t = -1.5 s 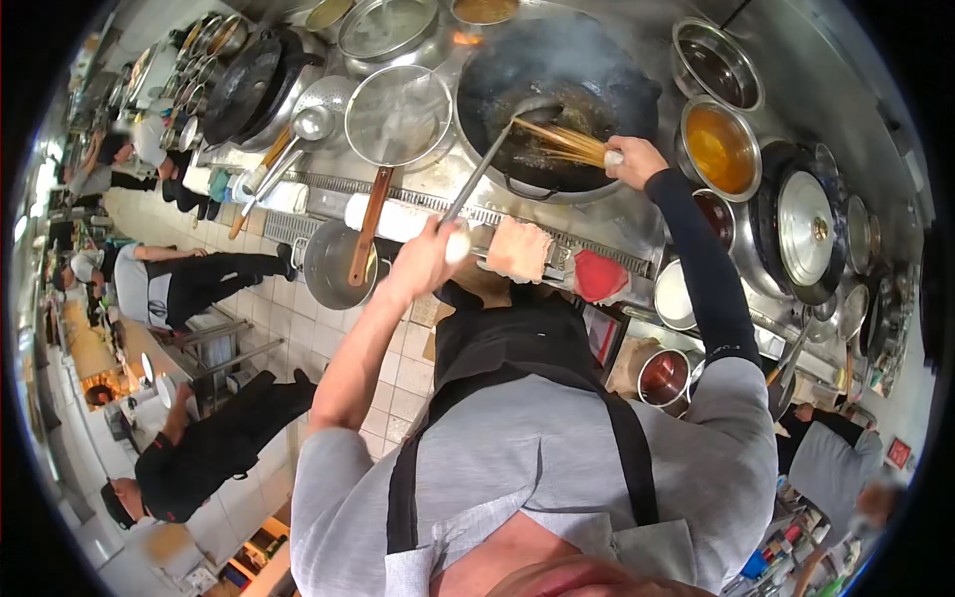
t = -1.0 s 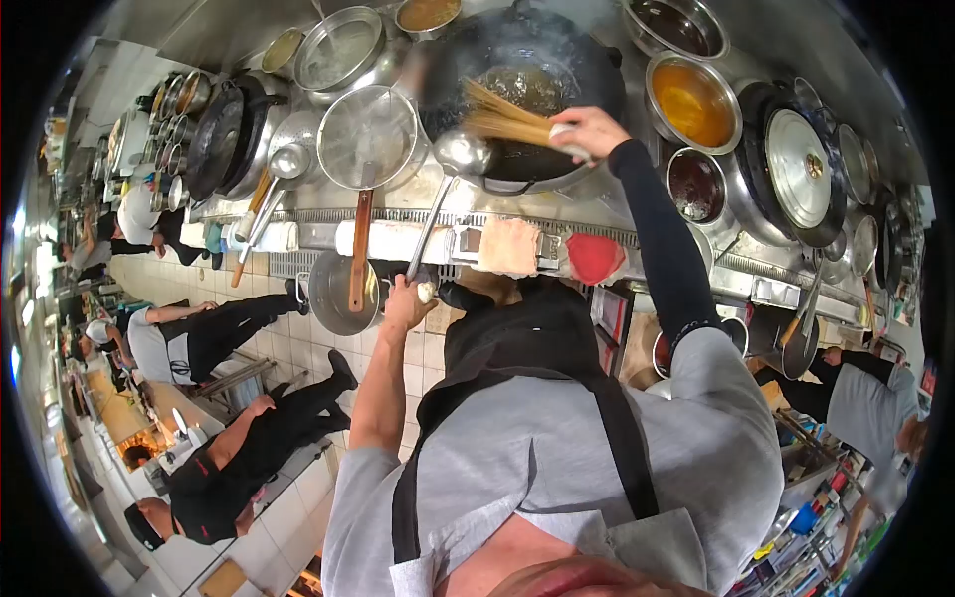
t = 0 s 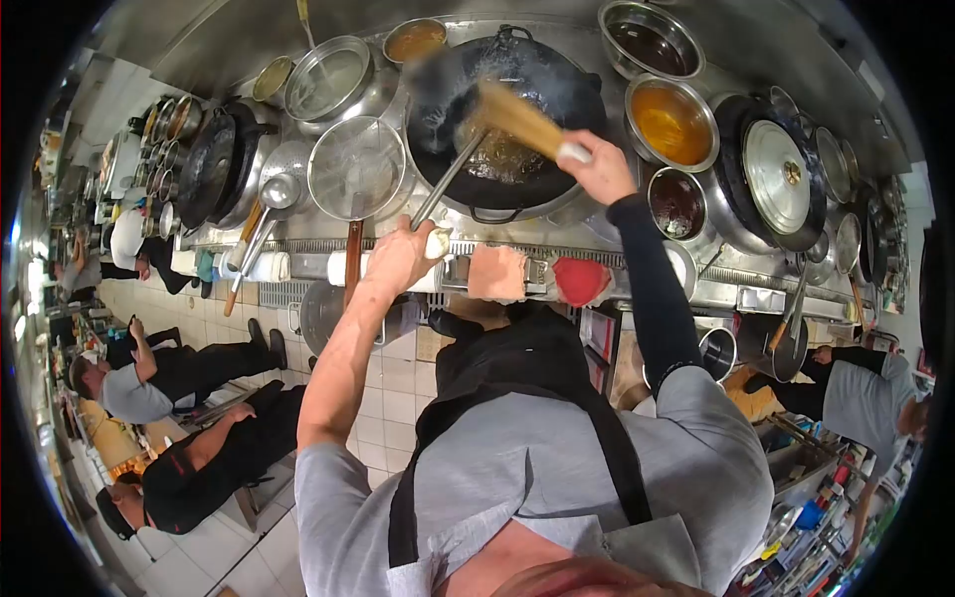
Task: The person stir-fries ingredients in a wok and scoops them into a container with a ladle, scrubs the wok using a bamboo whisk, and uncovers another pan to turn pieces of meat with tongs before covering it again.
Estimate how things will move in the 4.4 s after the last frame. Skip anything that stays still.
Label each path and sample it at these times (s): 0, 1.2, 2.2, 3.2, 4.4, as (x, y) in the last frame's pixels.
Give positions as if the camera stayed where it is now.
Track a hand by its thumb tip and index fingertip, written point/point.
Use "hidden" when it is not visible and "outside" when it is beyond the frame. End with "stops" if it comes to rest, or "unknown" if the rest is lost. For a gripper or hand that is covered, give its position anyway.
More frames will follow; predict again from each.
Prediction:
bamboo wok whisk: (530, 125) (465, 85) (497, 159) (432, 147) (468, 169)
long steel ladle: (451, 175) (376, 241) stops
small white cloth: (436, 243) (394, 290) (416, 300) (361, 302) (410, 296)
left hand: (443, 257)/(428, 231) (413, 288)/(410, 286) (433, 295)/(434, 293) (377, 301)/(378, 297) (424, 293)/(426, 290)
right hand: (565, 160)/(568, 139) (474, 115)/(486, 110) (527, 186)/(524, 173) (440, 185)/(443, 171) (496, 195)/(498, 183)

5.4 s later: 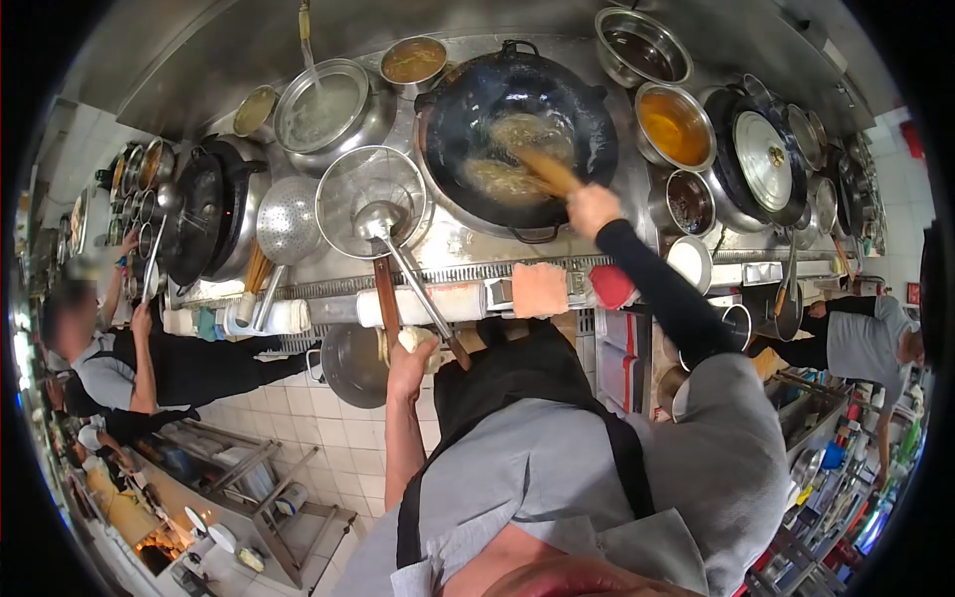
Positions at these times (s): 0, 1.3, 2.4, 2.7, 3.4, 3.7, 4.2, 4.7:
large black wok: (518, 140) (518, 140) (520, 145) (522, 142) (543, 181) (577, 145) (563, 177) (531, 154)
bamboo wok whisk: (549, 172) (565, 123) (574, 155) (482, 147) (664, 270) (634, 212) (638, 230) (627, 248)
small white cloth: (416, 343) (431, 345) (514, 233) (510, 233) (498, 242) (554, 190) (522, 261) (499, 233)
left hand: (434, 339)/(431, 333) (453, 346)/(451, 342) (536, 224)/(536, 231) (532, 229)/(529, 230) (522, 246)/(518, 251) (579, 209)/(548, 207) (550, 265)/(531, 262) (523, 232)/(514, 232)
right hand: (574, 206)/(576, 204) (578, 161)/(580, 151) (606, 180)/(601, 169) (512, 164)/(510, 158) (695, 293)/(685, 282) (659, 228)/(652, 228) (662, 245)/(653, 243) (590, 319)/(589, 293)

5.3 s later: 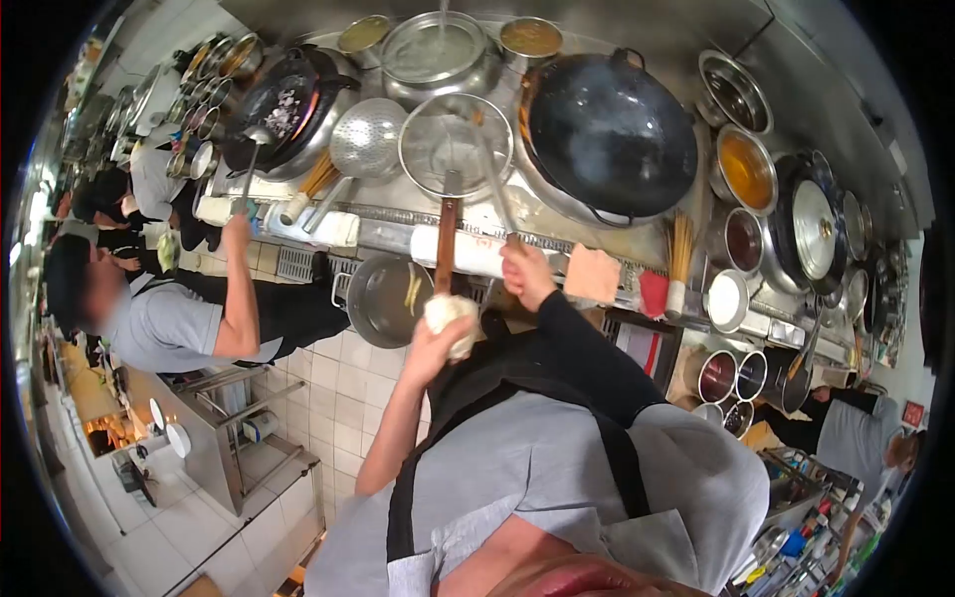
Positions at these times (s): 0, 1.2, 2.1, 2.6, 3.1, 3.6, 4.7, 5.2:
long steel ladle: (494, 182) (456, 85) (624, 153) (499, 76) (446, 69) (580, 119) (483, 227) (483, 227)
small white cloth: (449, 318) (383, 400) (389, 324) (422, 290) (373, 322) hidden hidden hidden
left hand: (468, 321)/(466, 315) (398, 397)/(393, 397) (388, 313)/(400, 314) (428, 281)/(436, 287) (377, 310)/(381, 308) (446, 298)/(437, 282) (456, 283)/(451, 266) (457, 281)/(450, 280)
right hand: (505, 252)/(502, 255) (442, 133)/(452, 136) (629, 193)/(630, 206) (489, 121)/(491, 124) (454, 85)/(450, 91) (613, 145)/(599, 156) (672, 290)/(688, 290) (680, 291)/(686, 282)

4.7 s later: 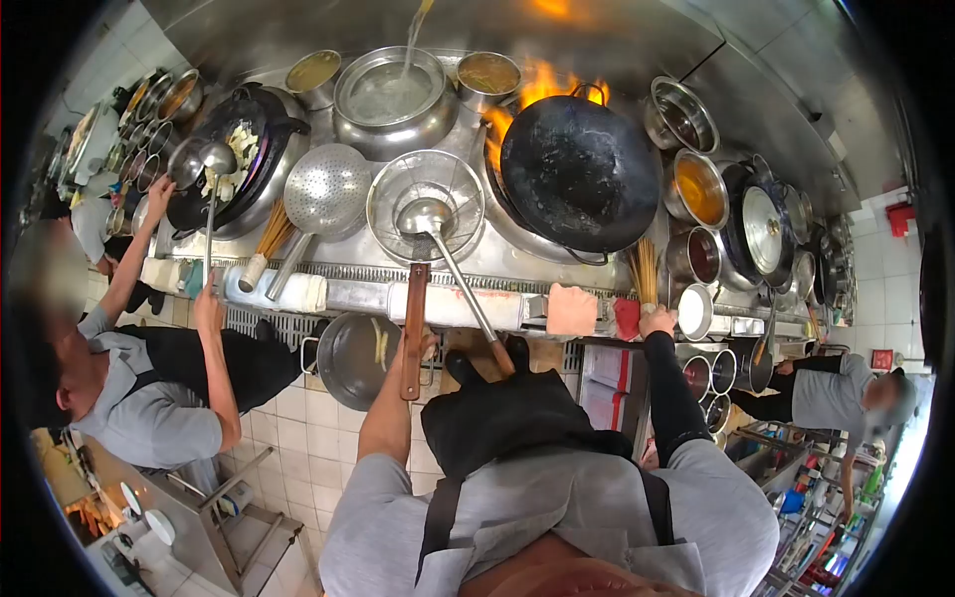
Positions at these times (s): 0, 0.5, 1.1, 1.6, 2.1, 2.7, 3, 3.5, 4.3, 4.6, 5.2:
large black wok: (579, 175) (579, 175) (579, 175) (579, 175) (583, 174) (591, 182) (598, 181) stops
bamboo wok whisk: (646, 281) (661, 286) (564, 142) (552, 189) (598, 188) (617, 151) (600, 213) (619, 204) (588, 149) (635, 183) (596, 142)
small white cloth: hidden hidden (435, 392) (568, 292) (533, 240) (544, 243) (560, 274) (515, 332) (567, 252) stops
left hand: (433, 335)/(423, 318) (437, 334)/(429, 335) (450, 383)/(445, 381) (557, 270)/(570, 278) (552, 240)/(545, 241) (565, 243)/(559, 251) (573, 258)/(567, 267) (540, 337)/(522, 330) (586, 248)/(581, 252) stops
right hand: (644, 312)/(659, 309) (660, 316)/(661, 305) (585, 171)/(585, 168) (579, 215)/(579, 206) (617, 207)/(611, 196) (641, 176)/(637, 173) (631, 241)/(623, 227) (648, 232)/(640, 222) (608, 182)/(608, 182) (644, 210)/(643, 208) (608, 182)/(610, 179)

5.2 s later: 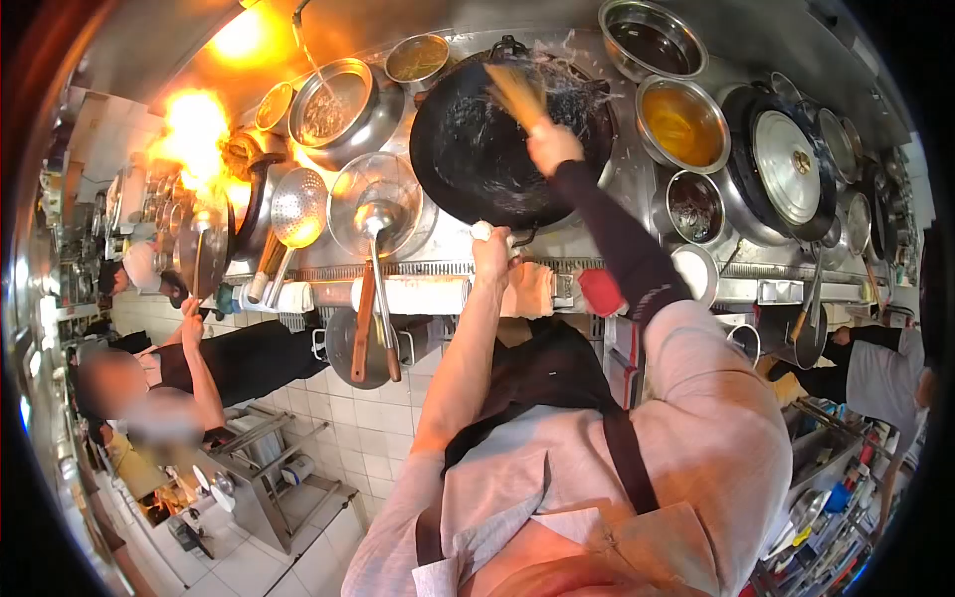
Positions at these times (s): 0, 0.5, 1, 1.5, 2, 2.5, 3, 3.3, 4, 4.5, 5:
large black wok: (510, 140) (515, 142) (513, 139) (513, 137) (511, 138) (512, 139) (500, 171) (513, 149) (497, 172) (515, 147) (517, 143)
bamboo wok whisk: (519, 99) (462, 112) (500, 94) (480, 189) (506, 188) (469, 164) (651, 235) (624, 268) (617, 234) (621, 254) (621, 254)
small white cloth: (482, 231) (450, 224) (454, 223) (466, 229) (471, 227) (463, 230) (421, 245) (435, 218) (412, 244) (499, 233) (531, 289)
left hand: (506, 228)/(507, 230) (475, 224)/(477, 226) (481, 223)/(483, 228) (487, 225)/(488, 230) (495, 224)/(496, 230) (485, 228)/(488, 230) (452, 255)/(449, 253) (473, 232)/(456, 222) (449, 252)/(436, 240) (515, 227)/(514, 234) (534, 305)/(524, 270)
right hand: (535, 142)/(540, 137) (482, 144)/(488, 137) (517, 128)/(522, 121) (520, 211)/(514, 202) (533, 220)/(534, 218) (496, 191)/(496, 188) (676, 279)/(682, 261) (643, 287)/(634, 279) (609, 279)/(631, 258) (560, 337)/(564, 333) (562, 323)/(566, 318)

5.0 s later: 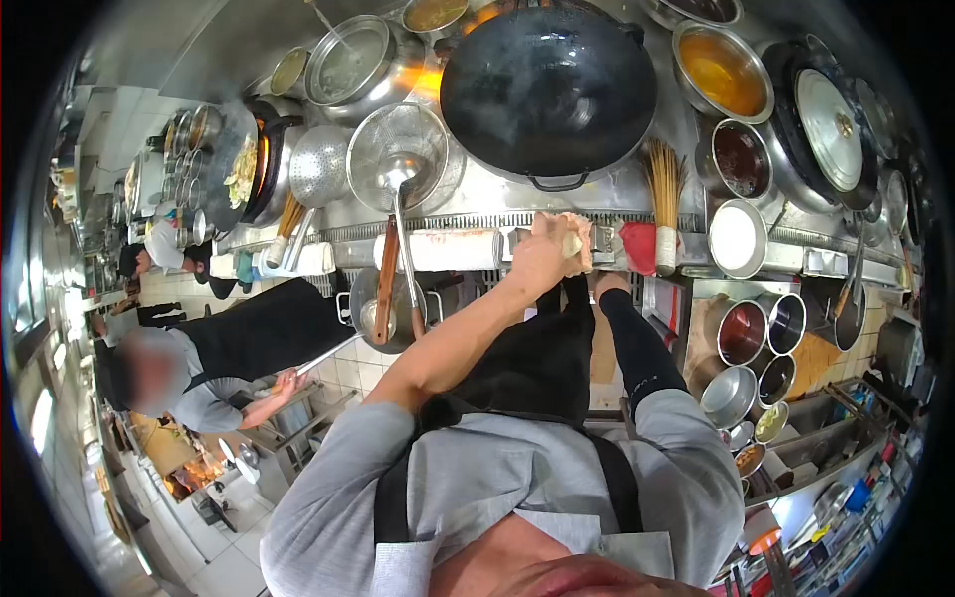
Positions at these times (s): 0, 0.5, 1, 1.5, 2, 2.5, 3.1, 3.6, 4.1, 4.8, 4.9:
round metal lid with brass knob: (830, 128) (830, 128) (830, 128) (830, 128) (830, 128) (828, 135) (827, 57) (740, 60) (765, 86) stops
metal tongs: (781, 225) (781, 225) (781, 225) (774, 228) (788, 246) (836, 322) (894, 271) (861, 187) (858, 166) (840, 141) (838, 137)
left hand: (572, 257)/(561, 218) (516, 317)/(504, 313) (541, 310)/(540, 306) (511, 162)/(503, 134) (815, 113)/(802, 69) (842, 130)/(838, 124) unknown
right hand: (601, 283)/(604, 279) (540, 290)/(538, 295) (661, 286)/(659, 272) (765, 238)/(763, 262) (792, 267)/(792, 272) (804, 359)/(808, 344) (879, 296)/(863, 284) (866, 217)/(871, 214) (866, 197)/(871, 195) (837, 155)/(839, 161) (839, 150)/(840, 155)

